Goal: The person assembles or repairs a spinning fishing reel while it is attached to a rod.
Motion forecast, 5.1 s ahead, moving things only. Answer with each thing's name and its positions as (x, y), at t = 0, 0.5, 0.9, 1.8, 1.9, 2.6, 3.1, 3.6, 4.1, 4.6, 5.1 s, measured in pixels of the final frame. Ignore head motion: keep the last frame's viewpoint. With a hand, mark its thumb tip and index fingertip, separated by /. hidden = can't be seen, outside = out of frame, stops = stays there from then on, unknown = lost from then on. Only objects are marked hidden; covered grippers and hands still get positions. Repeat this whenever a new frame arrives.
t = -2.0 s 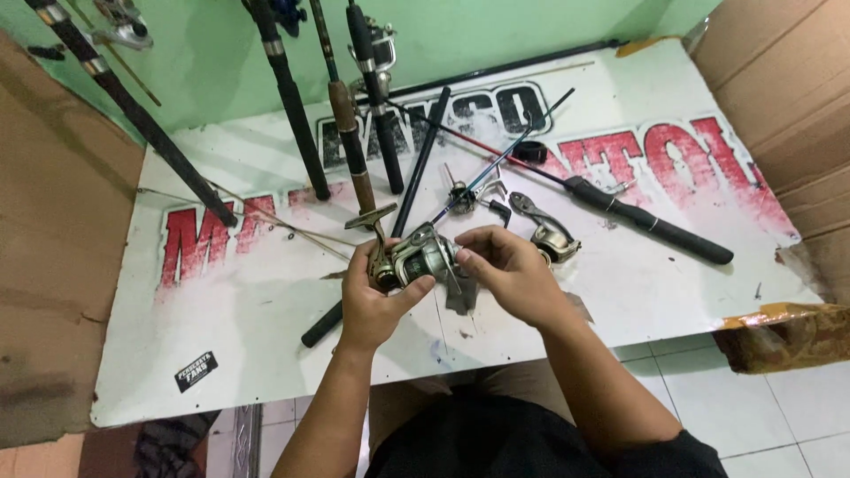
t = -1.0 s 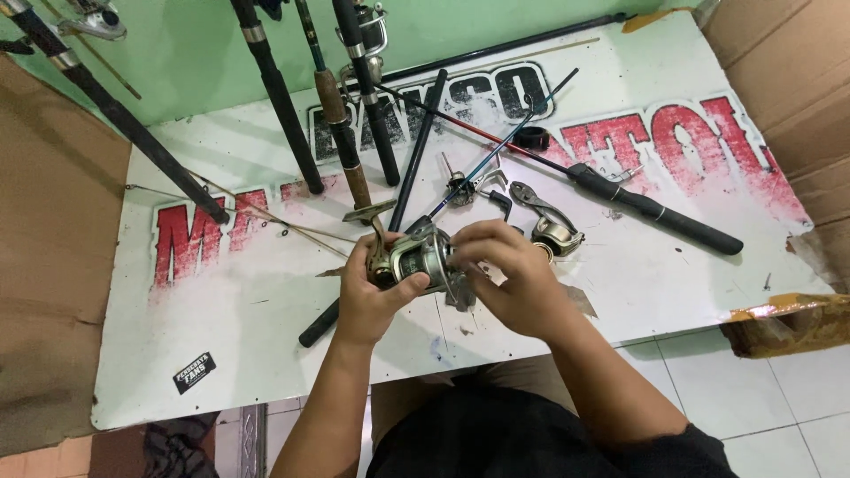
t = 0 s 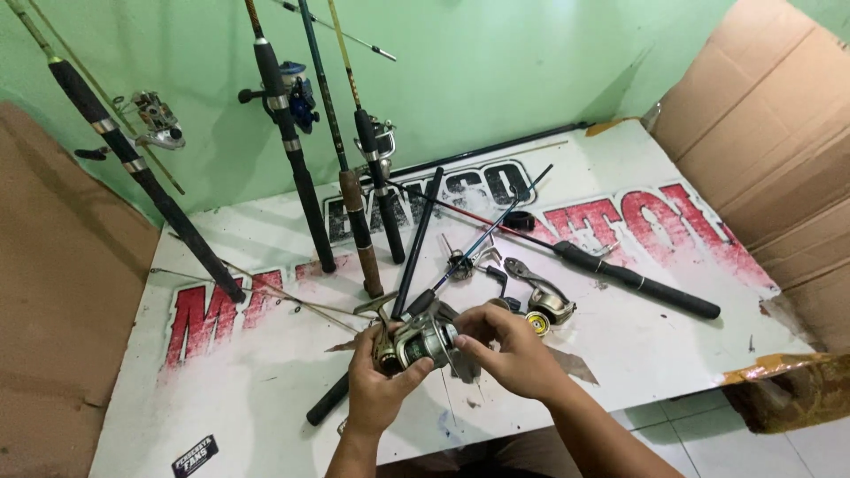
left hand: (425, 360)/(401, 328) (424, 359)/(403, 330) (427, 361)/(401, 330) (435, 365)/(408, 332) (436, 364)/(409, 331) (415, 353)/(407, 328) (425, 357)/(407, 329) (417, 353)/(404, 326) (419, 350)/(408, 324) (430, 349)/(408, 321) (423, 342)/(407, 315)
right hand: (459, 342)/(458, 329) (463, 342)/(459, 326) (460, 347)/(456, 333) (465, 342)/(462, 339) (465, 340)/(467, 340) (464, 340)/(468, 335) (460, 344)/(460, 338) (461, 347)/(459, 332) (464, 346)/(461, 338) (464, 333)/(463, 329) (465, 321)/(461, 320)

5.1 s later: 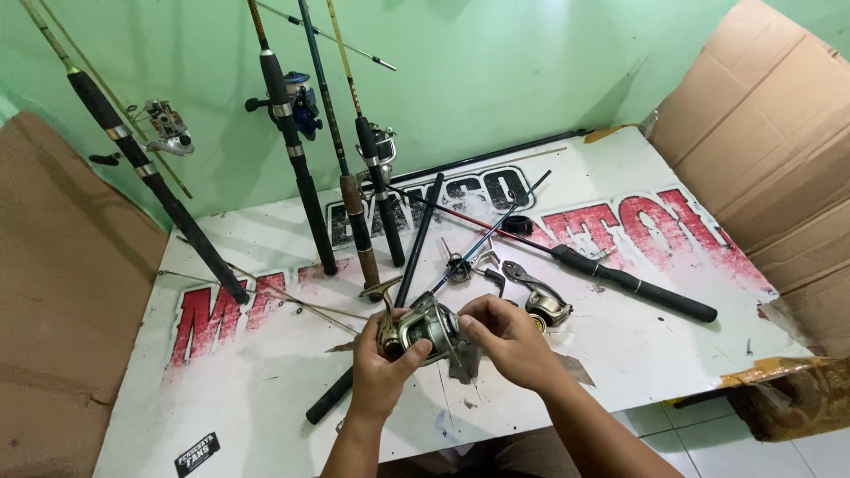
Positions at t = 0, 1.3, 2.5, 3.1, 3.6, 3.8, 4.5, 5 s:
right hand: (465, 321)/(461, 320) (464, 338)/(460, 327) (462, 345)/(467, 340) (463, 344)/(462, 331) (463, 337)/(462, 331) (462, 337)/(462, 334) (464, 337)/(467, 340) (466, 338)/(468, 332)

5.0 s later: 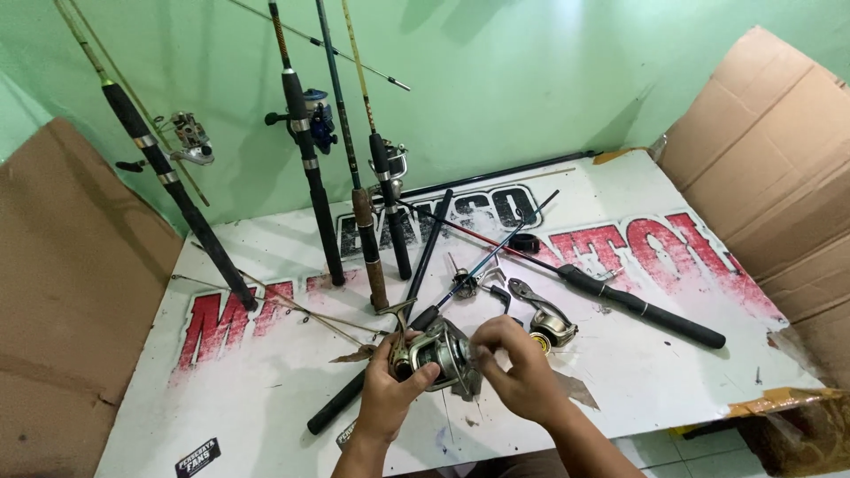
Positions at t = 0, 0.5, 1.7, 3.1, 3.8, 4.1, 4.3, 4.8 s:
right hand: (474, 352)/(477, 346) (473, 366)/(473, 353) (472, 345)/(467, 342) (461, 375)/(456, 343) (463, 379)/(453, 350) (463, 375)/(456, 344) (463, 376)/(453, 350) (465, 378)/(455, 351)

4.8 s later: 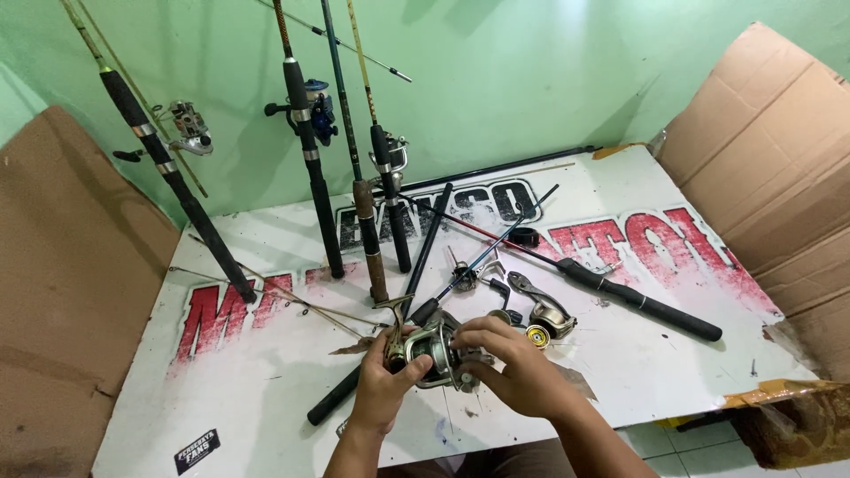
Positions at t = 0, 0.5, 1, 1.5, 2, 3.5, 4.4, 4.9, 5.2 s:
silver-gold spinning reel body: (417, 352) (417, 351) (416, 350) (413, 356) (413, 359) (402, 357) (412, 356) (423, 370) (433, 372)
round silver drag knob: (462, 352) (462, 351) (462, 350) (463, 352) (462, 354) (463, 314) stops
silver and black reel spool: (449, 355) (449, 354) (448, 353) (447, 357) (445, 359) (432, 356) (444, 353) (453, 362) (464, 363)
left hand: (426, 357)/(414, 330) (424, 357)/(414, 329) (428, 358)/(417, 330) (426, 368)/(410, 339) (428, 370)/(410, 338) (411, 368)/(398, 339) (428, 369)/(409, 339) (419, 373)/(415, 347) (432, 380)/(425, 349)
right hand: (463, 371)/(453, 344) (461, 370)/(454, 347) (460, 365)/(455, 340) (460, 368)/(455, 338) (463, 371)/(458, 343) (446, 358)/(445, 343) (460, 361)/(454, 327) (455, 378)/(447, 341) (466, 382)/(460, 344)

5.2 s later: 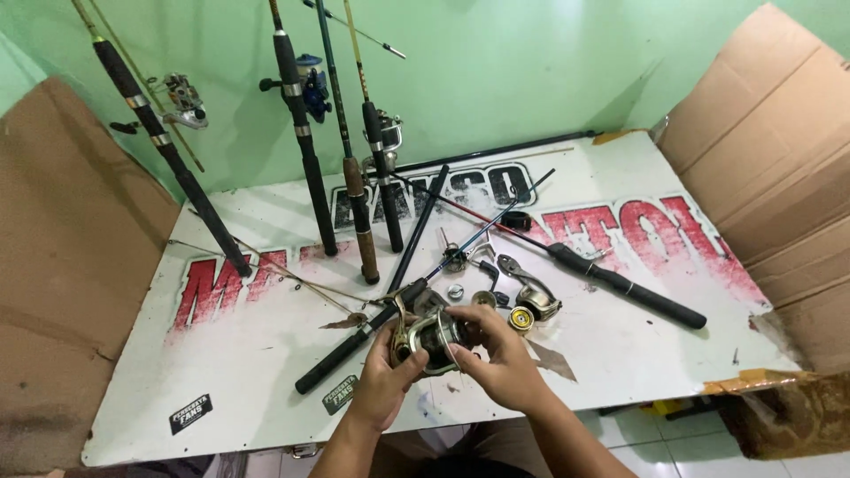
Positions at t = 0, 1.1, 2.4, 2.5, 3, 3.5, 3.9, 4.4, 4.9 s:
silver-gold spinning reel body: (420, 341) (421, 361) (392, 301) (396, 297) (430, 269) (409, 291) (404, 319) (404, 329) (399, 317)
silver and black reel spool: (452, 333) (447, 355) (415, 296) (419, 293) (453, 265) (441, 286) (435, 314) (431, 326) (416, 320)
left hand: (419, 349)/(415, 320) (428, 376)/(422, 340) (396, 313)/(390, 290) (401, 311)/(396, 289) (429, 278)/(433, 258) (414, 308)/(405, 280) (413, 340)/(402, 305) (407, 345)/(399, 309) (390, 329)/(393, 297)
right hand: (451, 351)/(447, 314) (454, 371)/(453, 333) (417, 308)/(412, 272) (420, 304)/(418, 271) (456, 283)/(457, 249) (446, 303)/(446, 262) (440, 338)/(442, 295) (445, 344)/(441, 309) (444, 336)/(441, 307)

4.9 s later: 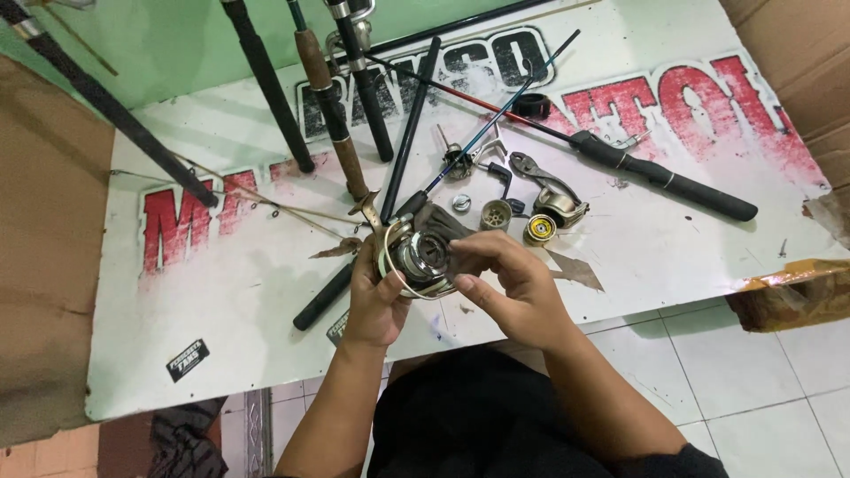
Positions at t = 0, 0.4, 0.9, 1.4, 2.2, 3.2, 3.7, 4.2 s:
silver-gold spinning reel body: (402, 255) (380, 247) (390, 248) (400, 261) (374, 241) (368, 235) (373, 236) (376, 233)
silver and black reel spool: (424, 256) (401, 245) (411, 246) (424, 261) (402, 235) (495, 178) (481, 176) (443, 171)
left hand: (394, 275)/(393, 228) (375, 261)/(375, 220) (390, 256)/(389, 226) (401, 266)/(398, 237) (379, 247)/(375, 218) (368, 250)/(357, 214) (365, 252)/(355, 214) (364, 245)/(361, 209)
right hand: (461, 284)/(455, 248) (414, 253)/(408, 223) (425, 260)/(420, 228) (437, 271)/(433, 254) (417, 238)/(414, 225) (498, 191)/(507, 153) (471, 197)/(478, 163) (447, 219)/(447, 208)

